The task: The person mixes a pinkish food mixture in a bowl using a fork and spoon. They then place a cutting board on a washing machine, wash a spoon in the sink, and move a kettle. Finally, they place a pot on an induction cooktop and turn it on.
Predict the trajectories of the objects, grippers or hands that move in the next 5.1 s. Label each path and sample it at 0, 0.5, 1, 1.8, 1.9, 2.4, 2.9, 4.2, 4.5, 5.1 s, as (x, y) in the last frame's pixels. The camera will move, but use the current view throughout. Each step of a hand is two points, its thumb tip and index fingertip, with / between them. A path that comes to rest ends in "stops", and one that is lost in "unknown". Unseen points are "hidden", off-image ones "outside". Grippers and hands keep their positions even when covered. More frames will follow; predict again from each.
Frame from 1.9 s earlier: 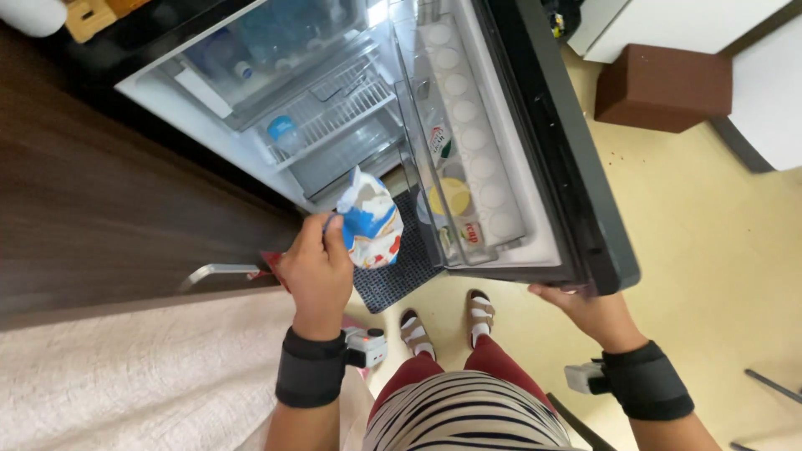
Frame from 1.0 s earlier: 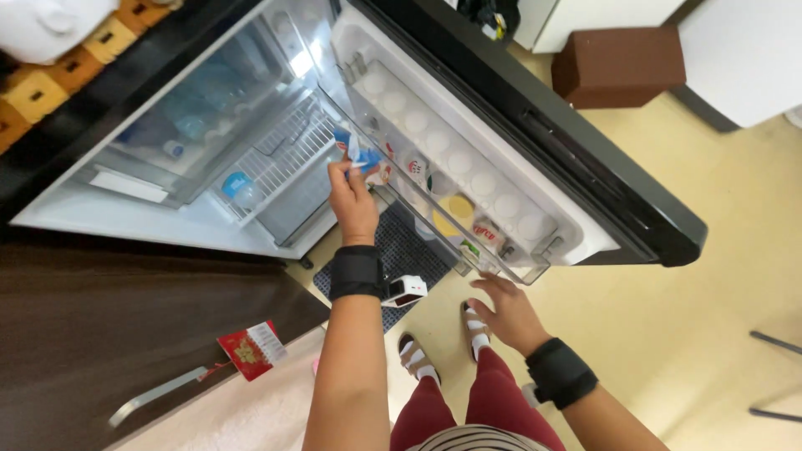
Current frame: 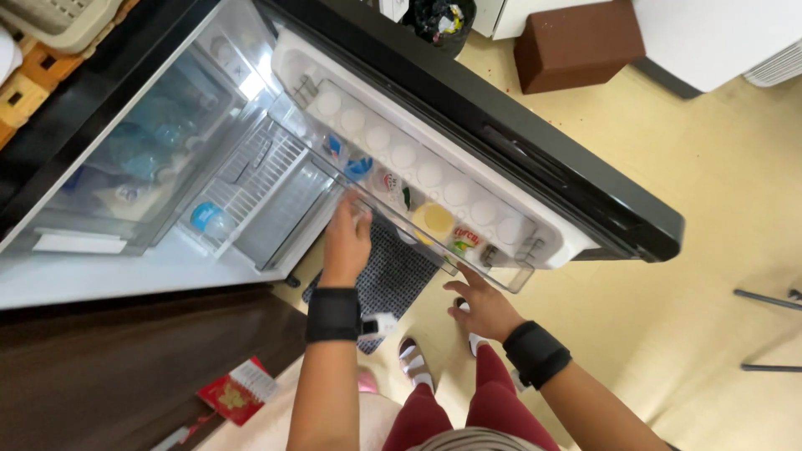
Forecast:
black refrigerator door: (464, 150) (424, 179) (315, 192) (194, 185) (209, 180) (209, 180) hidden hidden hidden hidden
left hand: (363, 213)/(349, 195) (391, 359)/(393, 353) (367, 403)/(369, 381) (391, 233)/(379, 206) (425, 213)/(416, 187) (517, 88)/(509, 65) outside unknown
right hand: (455, 312)/(448, 287) (493, 325)/(506, 313) (420, 372)/(396, 344) (519, 255)/(500, 238) (541, 232)/(524, 217) (606, 109)/(593, 96) outside unknown

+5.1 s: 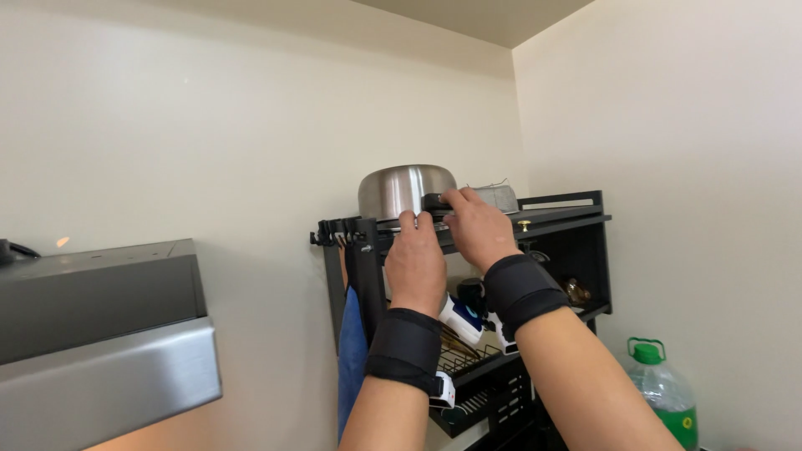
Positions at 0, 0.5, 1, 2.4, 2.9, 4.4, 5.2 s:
steel pot with black handles: (406, 193) (411, 193) (417, 184) outside outside outside outside
left hand: (425, 240)/(423, 222) (427, 232)/(427, 227) (427, 232)/(426, 229) outside/(377, 448) outside outside outside
right hand: (446, 220)/(446, 197) (437, 214)/(458, 205) (444, 202)/(466, 203) outside outside outside outside

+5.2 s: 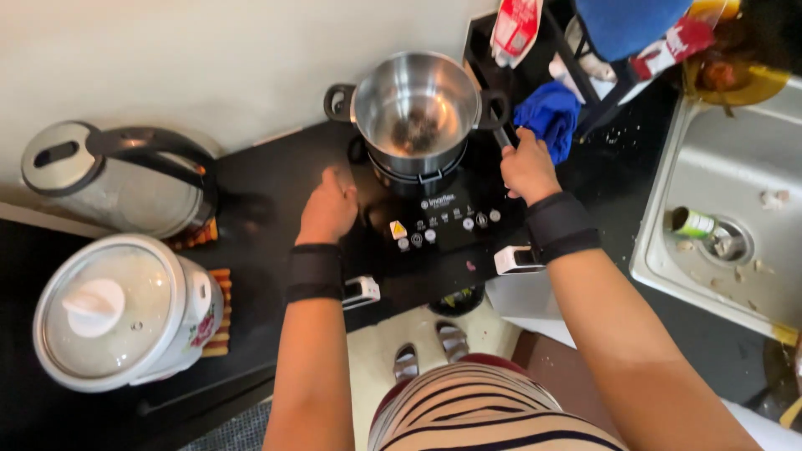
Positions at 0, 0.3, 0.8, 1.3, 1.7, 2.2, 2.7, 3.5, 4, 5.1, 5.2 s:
black induction cooktop: (429, 190) (432, 189) (434, 189) (432, 188) (431, 191) (425, 196) (400, 212) (398, 221) stops
left hand: (353, 188)/(333, 168) (360, 244)/(350, 249) (372, 248)/(367, 240) (378, 245)/(369, 239) (373, 247)/(361, 239) (363, 249)/(353, 241) (349, 275)/(338, 265) (341, 287)/(330, 272) (353, 308)/(359, 282) (374, 309)/(367, 275) (376, 309)/(367, 275)
right hand: (507, 149)/(522, 130) (521, 203)/(521, 185) (532, 230)/(525, 203) (527, 227)/(519, 195) (524, 232)/(516, 199) (516, 247)/(509, 214) (497, 242)/(488, 216) (498, 255)/(492, 225) (484, 285)/(477, 256) (479, 277)/(465, 249) (476, 279)/(461, 251)

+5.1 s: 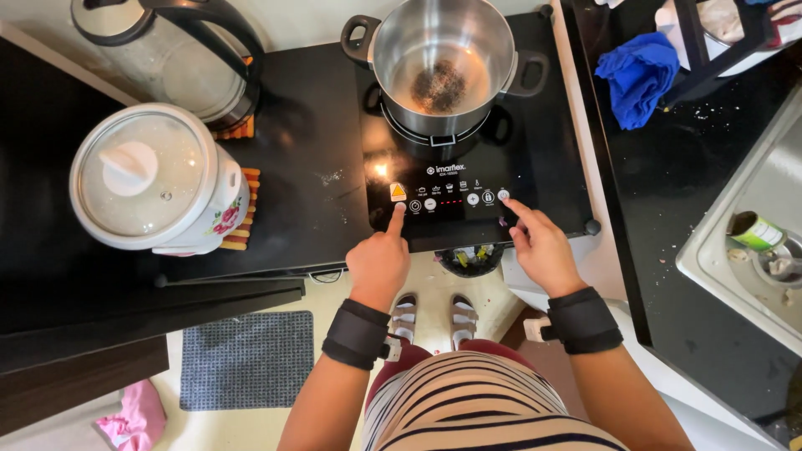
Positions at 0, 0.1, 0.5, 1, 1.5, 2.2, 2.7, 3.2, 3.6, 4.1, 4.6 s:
left hand: (399, 241)/(400, 205) (401, 241)/(400, 206) (404, 232)/(402, 205) (405, 232)/(401, 207) (390, 227)/(381, 233) (396, 234)/(401, 205) (401, 231)/(402, 203) (392, 229)/(392, 206) (416, 228)/(418, 203) (677, 216)/(669, 208) outside
right hand: (514, 232)/(507, 200) (510, 232)/(503, 201) (499, 239)/(488, 213) (522, 238)/(506, 193) (497, 224)/(509, 230) (488, 254)/(476, 223) (496, 246)/(488, 213) (497, 249)/(489, 214) (506, 252)/(500, 223) (676, 285)/(679, 268) outside

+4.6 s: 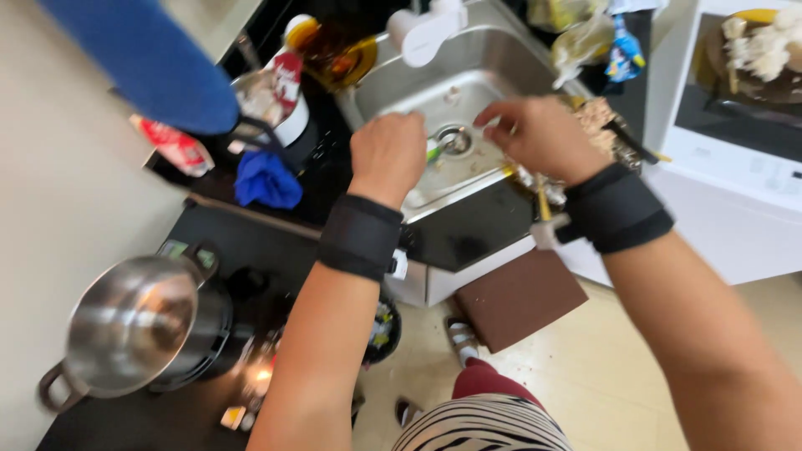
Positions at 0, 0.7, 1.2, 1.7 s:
translucent plastic bag with yellowish contents: (570, 25) (570, 25) outside outside
left hand: (421, 132)/(413, 137) (579, 38)/(573, 45) (567, 36)/(562, 46) outside
right hand: (491, 134)/(482, 122) (635, 15)/(629, 7) (596, 39)/(596, 21) outside

